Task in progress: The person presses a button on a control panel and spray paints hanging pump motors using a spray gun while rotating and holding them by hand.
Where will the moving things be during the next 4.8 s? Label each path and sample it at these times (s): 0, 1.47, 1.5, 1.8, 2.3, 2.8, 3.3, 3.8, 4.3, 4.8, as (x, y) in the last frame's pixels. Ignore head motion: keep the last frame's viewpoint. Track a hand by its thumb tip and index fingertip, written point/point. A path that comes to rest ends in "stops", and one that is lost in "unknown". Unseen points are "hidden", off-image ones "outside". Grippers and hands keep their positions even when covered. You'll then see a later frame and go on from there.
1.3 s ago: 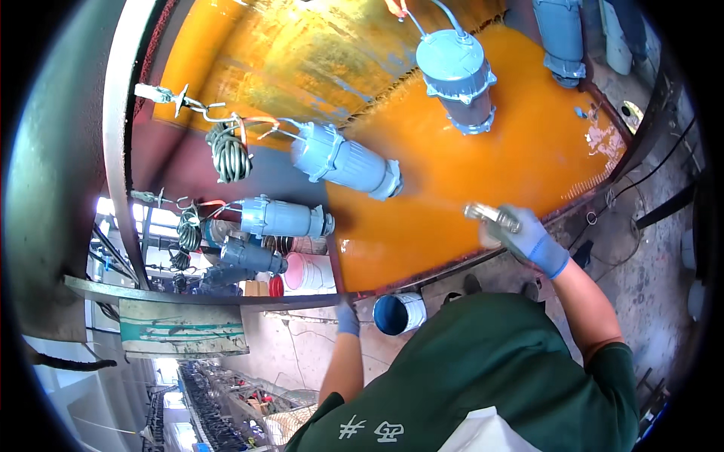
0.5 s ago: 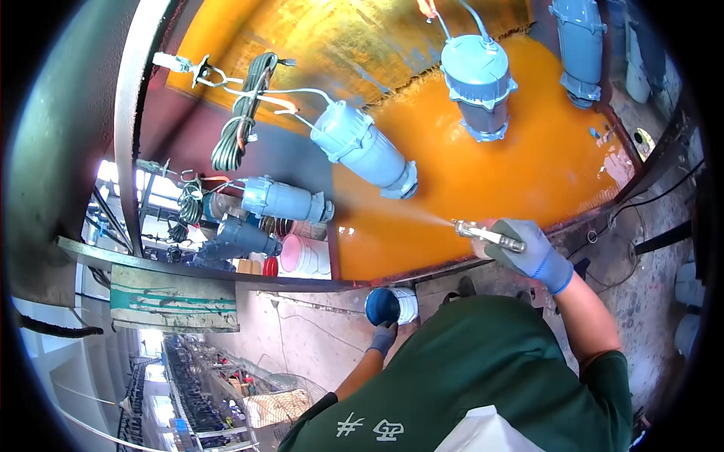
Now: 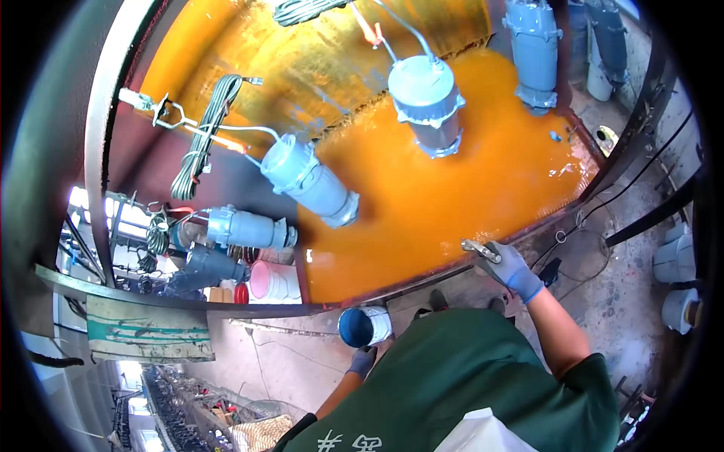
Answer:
metal spray gun: (482, 251) (513, 276) (508, 275) (497, 277) (487, 284) (514, 258) (480, 273) (514, 265) (498, 279) (508, 262)
blue pump motor with coiled cable: (428, 104) (434, 131) (434, 132) (429, 123) (435, 129) (444, 126) (445, 136) (428, 124) (446, 148) (446, 138)
left hand: (377, 345)/(374, 346) (307, 30)/(296, 11) (303, 28)/(293, 10) (283, 21)/(273, 13) (283, 32)/(276, 22) (318, 23)/(311, 9) (298, 27)/(294, 15) (250, 49)/(249, 28) (302, 15)/outside (269, 40)/(267, 21)
right hand: (478, 262)/(485, 256) (498, 281)/(504, 278) (497, 281)/(502, 278) (486, 281)/(493, 276) (479, 293)/(485, 284) (503, 265)/(508, 263) (474, 284)/(481, 279) (504, 270)/(509, 267) (494, 287)/(502, 281) (501, 271)/(509, 262)

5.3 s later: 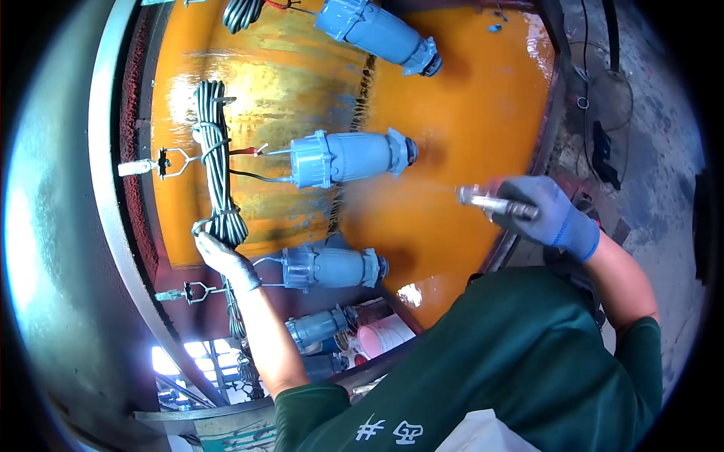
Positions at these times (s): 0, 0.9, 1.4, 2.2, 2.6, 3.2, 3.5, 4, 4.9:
metal spray gun: (497, 203) (505, 206) (510, 141) (512, 131) (558, 142) (653, 207) (660, 191) (650, 153) (572, 38)
left hand: (202, 231)/(205, 219) (220, 219)/(195, 219) (191, 232)/(177, 221) (216, 212)/(209, 203) (249, 251)/(230, 249) (488, 167)/(464, 153) (432, 83)/(408, 71) (326, 34)/(314, 38) (318, 66)/(313, 68)
right hand: (499, 217)/(499, 200) (511, 218)/(513, 207) (508, 161)/(509, 152) (513, 153)/(510, 142) (562, 157)/(560, 144) (655, 216)/(657, 209) (658, 203)/(660, 193) (653, 165)/(652, 165) (576, 46)/(569, 37)

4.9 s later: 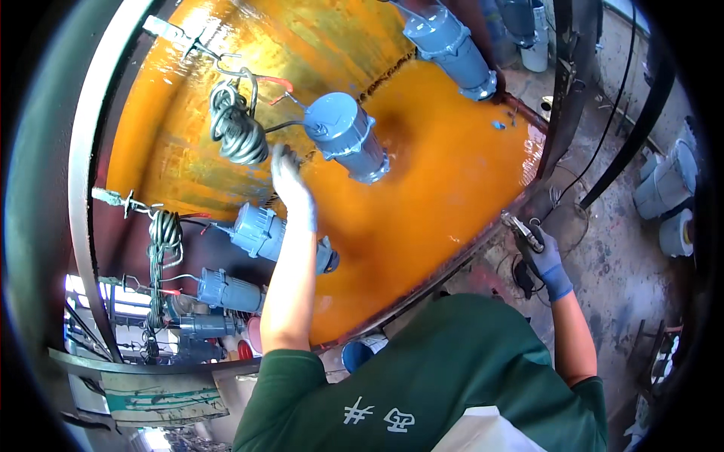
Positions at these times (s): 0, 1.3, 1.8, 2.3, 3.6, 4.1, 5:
metal spray gun: (523, 232) (511, 217) (483, 264) (495, 238) (469, 250) (475, 236) (462, 247)
blue pump motor with coiled cable: (345, 137) (350, 139) (348, 142) (340, 147) (338, 170) (327, 168) (328, 174)
left hand: (283, 156)/(281, 145) (218, 164)/(199, 158) (219, 176)/(195, 172) (214, 157)/(193, 148) (224, 150)/(219, 129) (194, 192)/(187, 180) (222, 192)/(207, 161)
right hand: (520, 241)/(521, 228) (504, 229)/(510, 220) (488, 278)/(486, 260) (494, 248)/(498, 239) (465, 261)/(467, 247) (471, 247)/(473, 240) (459, 259)/(460, 247)

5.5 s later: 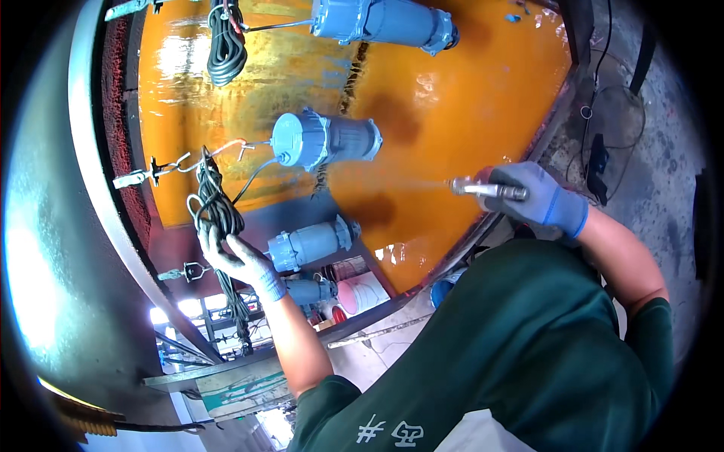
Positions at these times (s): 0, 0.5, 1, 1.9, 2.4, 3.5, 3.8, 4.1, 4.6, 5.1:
metal spray gun: (489, 190) (480, 178) (464, 202) (473, 168) (415, 121) (442, 140) (482, 183) (554, 89) (559, 90) (544, 123)
blue pump motor with coiled cable: (325, 140) (317, 186) stops
blue pump motor with coiled cable: (382, 21) (382, 21) (382, 21) (382, 21) (382, 21) (382, 21) (382, 21) (382, 21) (382, 21) (347, 56)
left hand: (228, 235)/(210, 228) (254, 264)/(248, 258) (440, 294)/(437, 290) (477, 290)/(479, 293) (487, 299)/(487, 299) (499, 295)/(498, 296) (493, 295)/(490, 293) (480, 282)/(470, 274) (261, 152)/(222, 148) (258, 128)/(227, 123)
right hand: (489, 202)/(488, 187) (477, 196)/(476, 176) (471, 209)/(467, 192) (489, 173)/(485, 163) (427, 136)/(426, 128) (448, 165)/(448, 155) (491, 198)/(490, 183) (550, 103)/(551, 90) (553, 110)/(553, 97) (551, 140)/(553, 128)

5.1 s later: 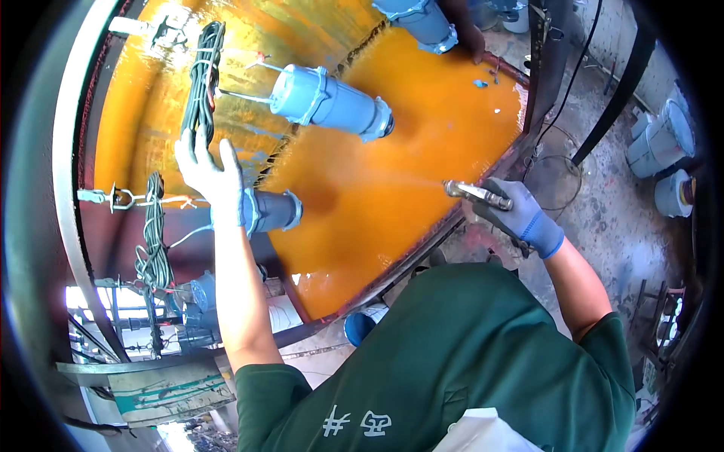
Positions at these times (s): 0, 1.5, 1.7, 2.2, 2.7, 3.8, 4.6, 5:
metal spray gun: (477, 195) (472, 183) (481, 167) (477, 192) (500, 135) (461, 167) (469, 124) (464, 126)
blue pump motor with coiled cable: (330, 103) (328, 109) (328, 109) (328, 109) (328, 109) (318, 126) (303, 132) (303, 132)
left hand: (226, 140)/(201, 126) (394, 302)/(393, 302) (391, 315)/(389, 316) (393, 312)/(392, 312) (375, 251)/(369, 240) (210, 166)/(190, 153) (392, 326)/(387, 329) (401, 309)/(402, 310)
right hand: (480, 210)/(485, 200) (462, 196)/(466, 192) (476, 177)/(481, 176) (483, 205)/(478, 184) (495, 160)/(496, 147) (464, 187)/(465, 179) (467, 136)/(470, 132) (464, 142)/(460, 131)

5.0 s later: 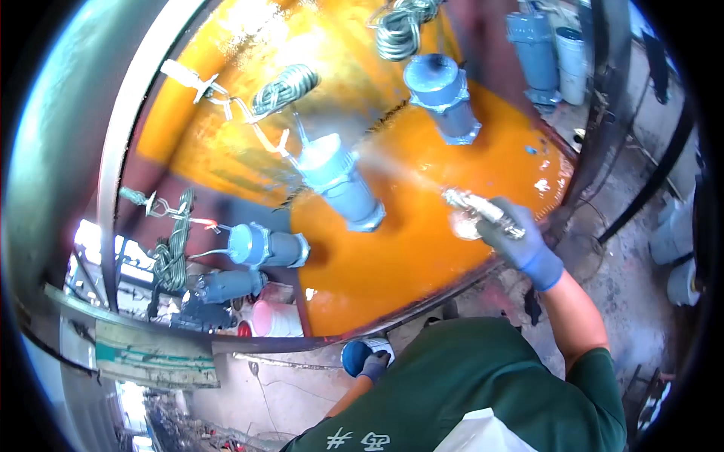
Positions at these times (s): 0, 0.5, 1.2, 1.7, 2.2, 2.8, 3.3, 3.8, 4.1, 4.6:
metal spray gun: (482, 212) (475, 274) hidden hidden hidden hidden hidden (588, 246) (617, 253) (596, 291)
left hand: (391, 354)/(391, 355) (464, 258)/(484, 268) (527, 188)/(534, 183) (560, 138)/(558, 134) (555, 128)/(554, 127) (556, 140)/(556, 141) (551, 199)/(553, 198) (576, 243)/(576, 245) (606, 247)/(602, 242) (599, 289)/(591, 273)
right hand: (477, 229)/(477, 216) (480, 290)/(485, 268) (625, 200)/(624, 184) unknown

